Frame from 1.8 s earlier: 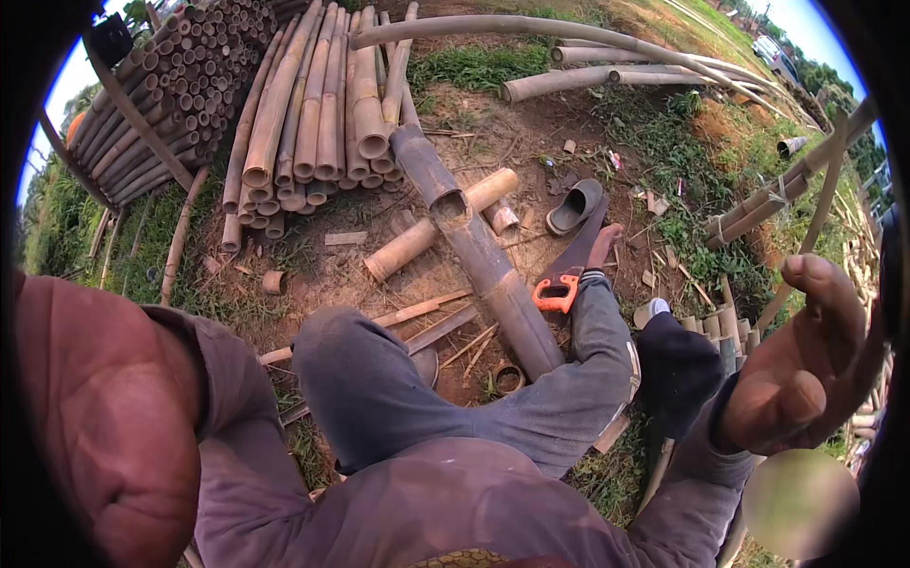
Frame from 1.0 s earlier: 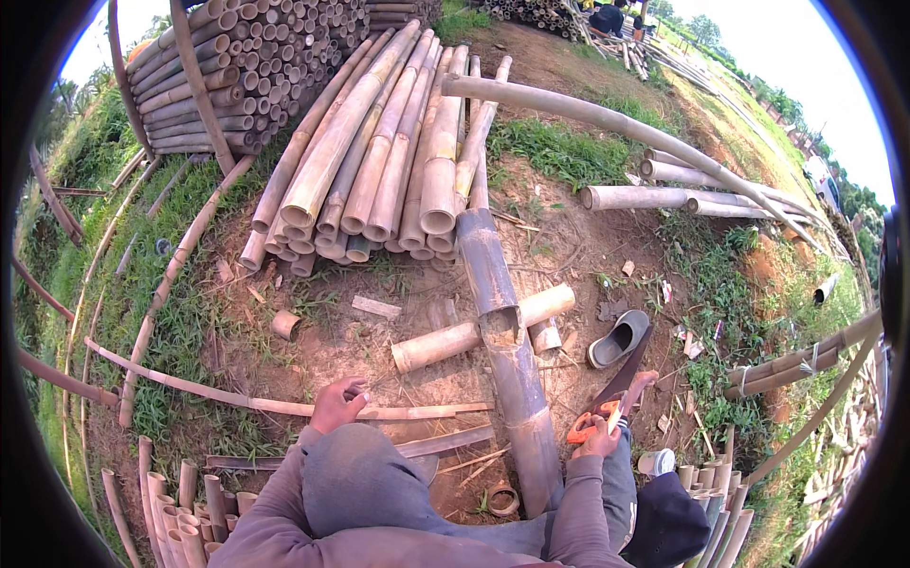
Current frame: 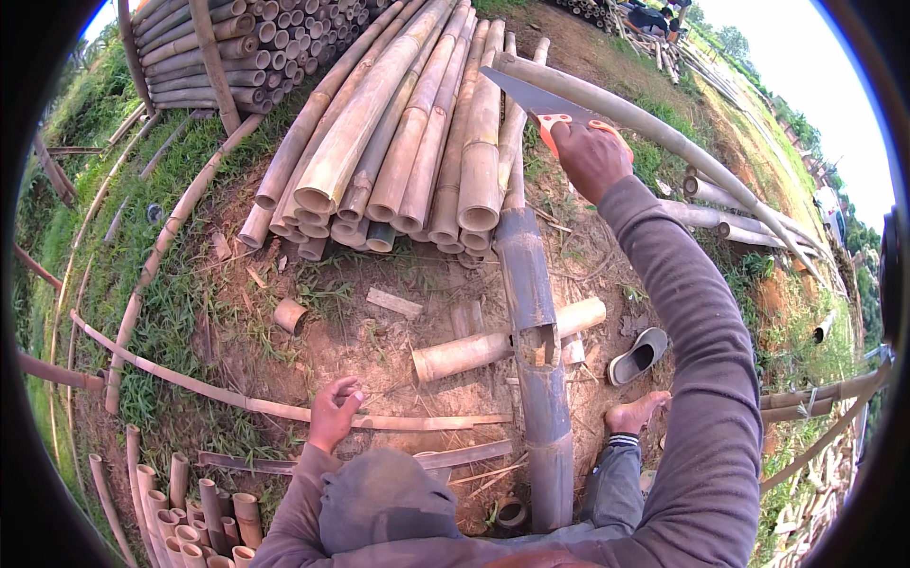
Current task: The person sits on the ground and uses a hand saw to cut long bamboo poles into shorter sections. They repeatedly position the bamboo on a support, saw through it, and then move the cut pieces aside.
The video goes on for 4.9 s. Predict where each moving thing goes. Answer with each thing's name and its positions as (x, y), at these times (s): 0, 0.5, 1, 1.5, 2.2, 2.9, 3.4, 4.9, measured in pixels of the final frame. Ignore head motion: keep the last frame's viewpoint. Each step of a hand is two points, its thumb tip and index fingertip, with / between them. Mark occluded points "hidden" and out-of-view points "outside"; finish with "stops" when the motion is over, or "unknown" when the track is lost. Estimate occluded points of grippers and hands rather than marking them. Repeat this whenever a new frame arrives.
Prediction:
hand saw with orange handle: (555, 108) (626, 419) (647, 431) (619, 422) (594, 444) stops
long pale bamboo pole: (661, 132) (669, 263) (678, 257) (685, 264) (555, 389) (523, 355) (441, 376) (345, 477)
thin flat bamboo strip: (270, 408) (270, 408) (270, 408) (270, 408) (270, 408) (270, 408) (270, 408) (250, 437)
left hand: (359, 396)/(353, 380) (352, 356)/(348, 339) (547, 294)/(570, 240) (556, 294)/(571, 245) (144, 389)/(101, 386) (144, 319)/(161, 303) (200, 322)/(208, 329) (205, 407)/(213, 409)
right hand: (571, 146)/(565, 136) (639, 501)/(645, 492) (588, 464)/(606, 460) (577, 459)/(588, 455) (673, 360)/(647, 347) (555, 375)/(536, 366) (471, 462)/(472, 443) (461, 459)/(449, 438)

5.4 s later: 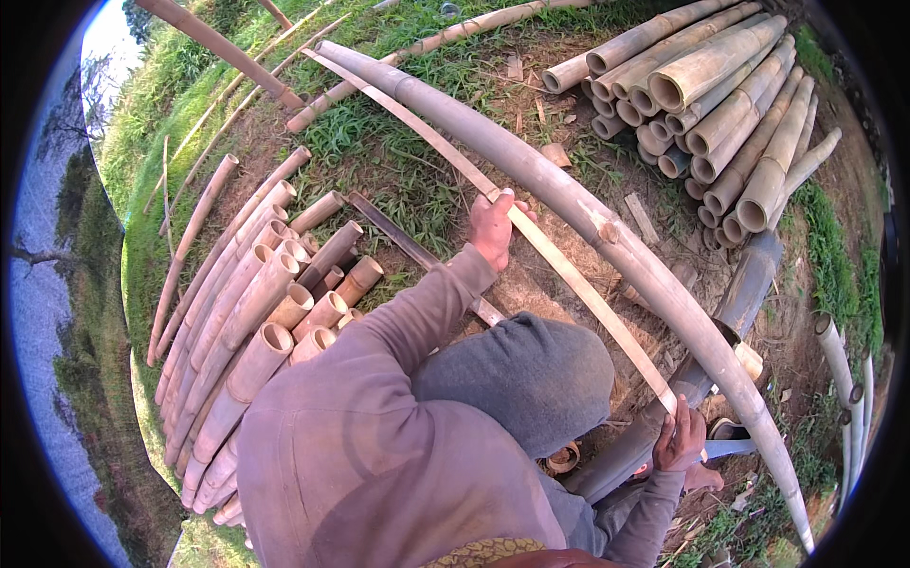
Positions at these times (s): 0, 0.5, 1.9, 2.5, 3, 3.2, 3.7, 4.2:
hand saw with orange handle: (715, 449) (715, 449) (690, 452) (683, 451) (684, 457) (684, 449) (690, 454) (687, 444)
long pale bamboo pole: (668, 295) (668, 295) (749, 405) (742, 407) (741, 412) (742, 413) (743, 411) (740, 401)
thin flat bamboo strip: (515, 217) (532, 222) (643, 259) (643, 253) (657, 265) (659, 267) (658, 270) (646, 260)
left hand: (509, 190)/(509, 194) (533, 201)/(533, 208) (660, 327)/(701, 303) stops
right hand: (669, 417)/(685, 394) (687, 429)/(703, 408) (644, 437)/(649, 438) (625, 438)/(628, 438) (639, 455)/(639, 448) (646, 422)/(633, 426) (655, 439)/(649, 443) (641, 416)/(639, 427)

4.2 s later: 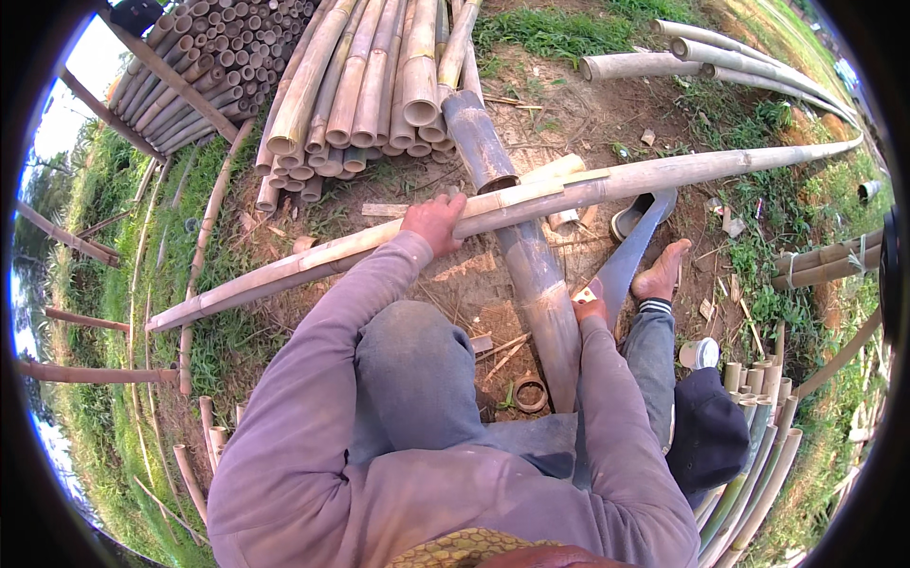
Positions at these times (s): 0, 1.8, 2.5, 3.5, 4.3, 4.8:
hand saw with orange handle: (619, 267) (606, 353) (611, 337) (620, 275) (585, 258) (581, 258)
long pale bamboo pole: (505, 210) (500, 205) (501, 204) (507, 189) (502, 205) (514, 203)
thin flat bamboo strip: (381, 234) (405, 228) (405, 227) (531, 328) stops
left hand: (454, 245)/(458, 198) (448, 240)/(450, 196) (447, 239)/(447, 196) (437, 232)/(439, 191) (460, 235)/(451, 194) (547, 186)/(519, 194)
right hand: (564, 299)/(579, 305) (621, 418)/(622, 408) (628, 422)/(624, 417) (617, 376)/(635, 359) (599, 337)/(619, 312) (605, 339)/(620, 312)

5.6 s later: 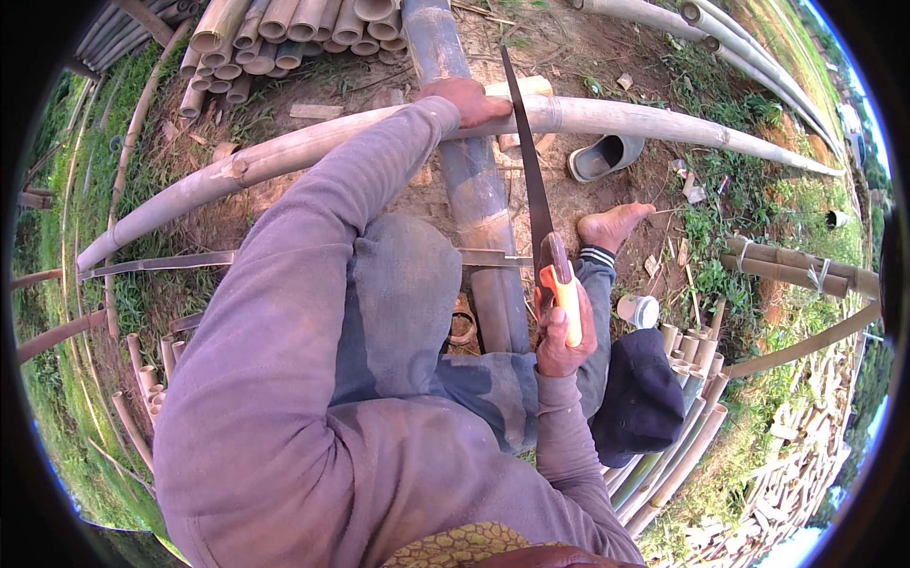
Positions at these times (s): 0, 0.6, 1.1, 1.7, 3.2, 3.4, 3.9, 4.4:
hand saw with orange handle: (539, 206) (542, 232) (534, 133) (548, 250) (530, 136) (548, 258) (548, 234) (535, 164)
left hand: (506, 107)/(472, 109) (507, 107)/(473, 109) (410, 144)/(405, 82) (374, 154)/(372, 117) stops
right hand: (556, 303)/(570, 274) (557, 332)/(568, 300) (543, 219)/(563, 200) (554, 341)/(560, 340) (547, 219)/(552, 220) (548, 352)/(553, 352) (555, 321)/(563, 317) (554, 253)/(559, 256)

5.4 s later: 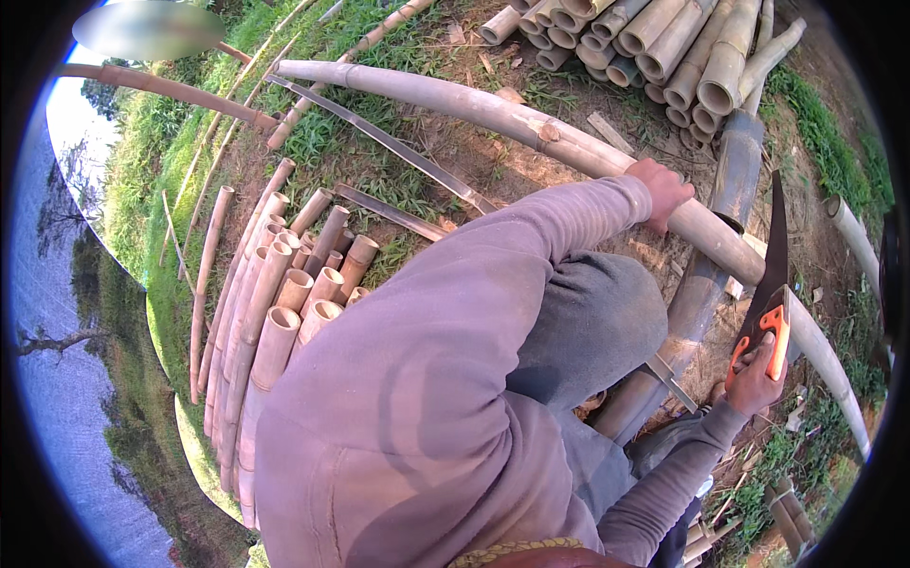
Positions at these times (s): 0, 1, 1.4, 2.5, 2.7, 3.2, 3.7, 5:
hand saw with orange handle: (773, 277) (741, 333) (704, 401) (743, 341) (725, 364) (724, 385) (744, 357) (724, 380)
long pale bamboo pole: (697, 224) (712, 237) (713, 235) (711, 240) (707, 237) (710, 243) (706, 238) (701, 239)
left hand: (662, 232)/(676, 201) (653, 221)/(668, 190) (651, 218)/(666, 185) (653, 225)/(671, 192) stops
right hand: (762, 347)/(756, 354) (710, 389)/(712, 394) (656, 471)/(657, 474) (706, 414)/(723, 404) (691, 431)/(710, 421) (687, 462)/(703, 448) (713, 427)/(730, 416) (689, 436)/(694, 436)

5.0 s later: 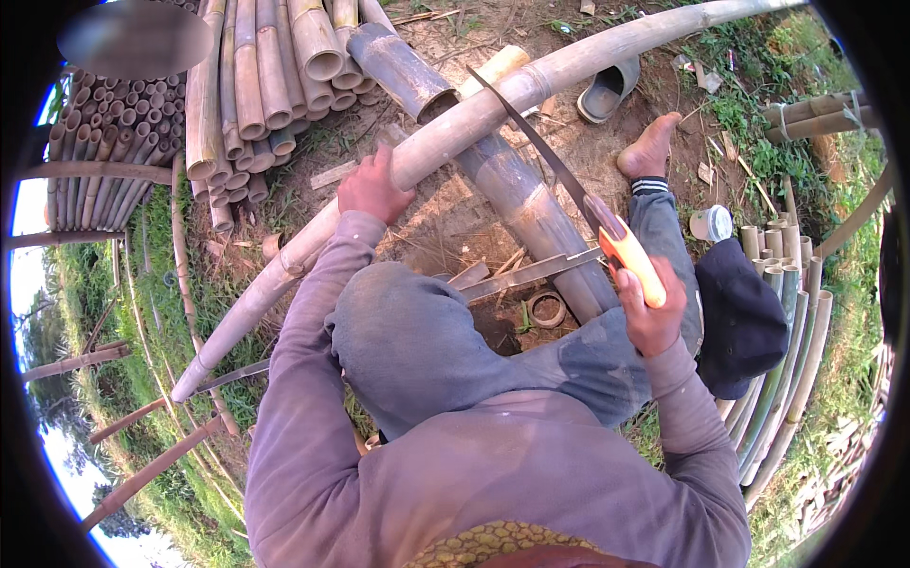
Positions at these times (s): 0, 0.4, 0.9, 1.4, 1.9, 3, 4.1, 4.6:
hand saw with orange handle: (572, 185) (565, 176) (541, 141) (512, 98) (501, 81) (509, 84) (510, 89) (515, 104)
right hand: (612, 253)/(618, 247) (612, 252)/(618, 243) (582, 202)/(590, 196) (547, 144)/(559, 146) (530, 115)/(545, 121) (541, 131)/(553, 137) (544, 136)/(555, 140) (554, 149)/(565, 152)

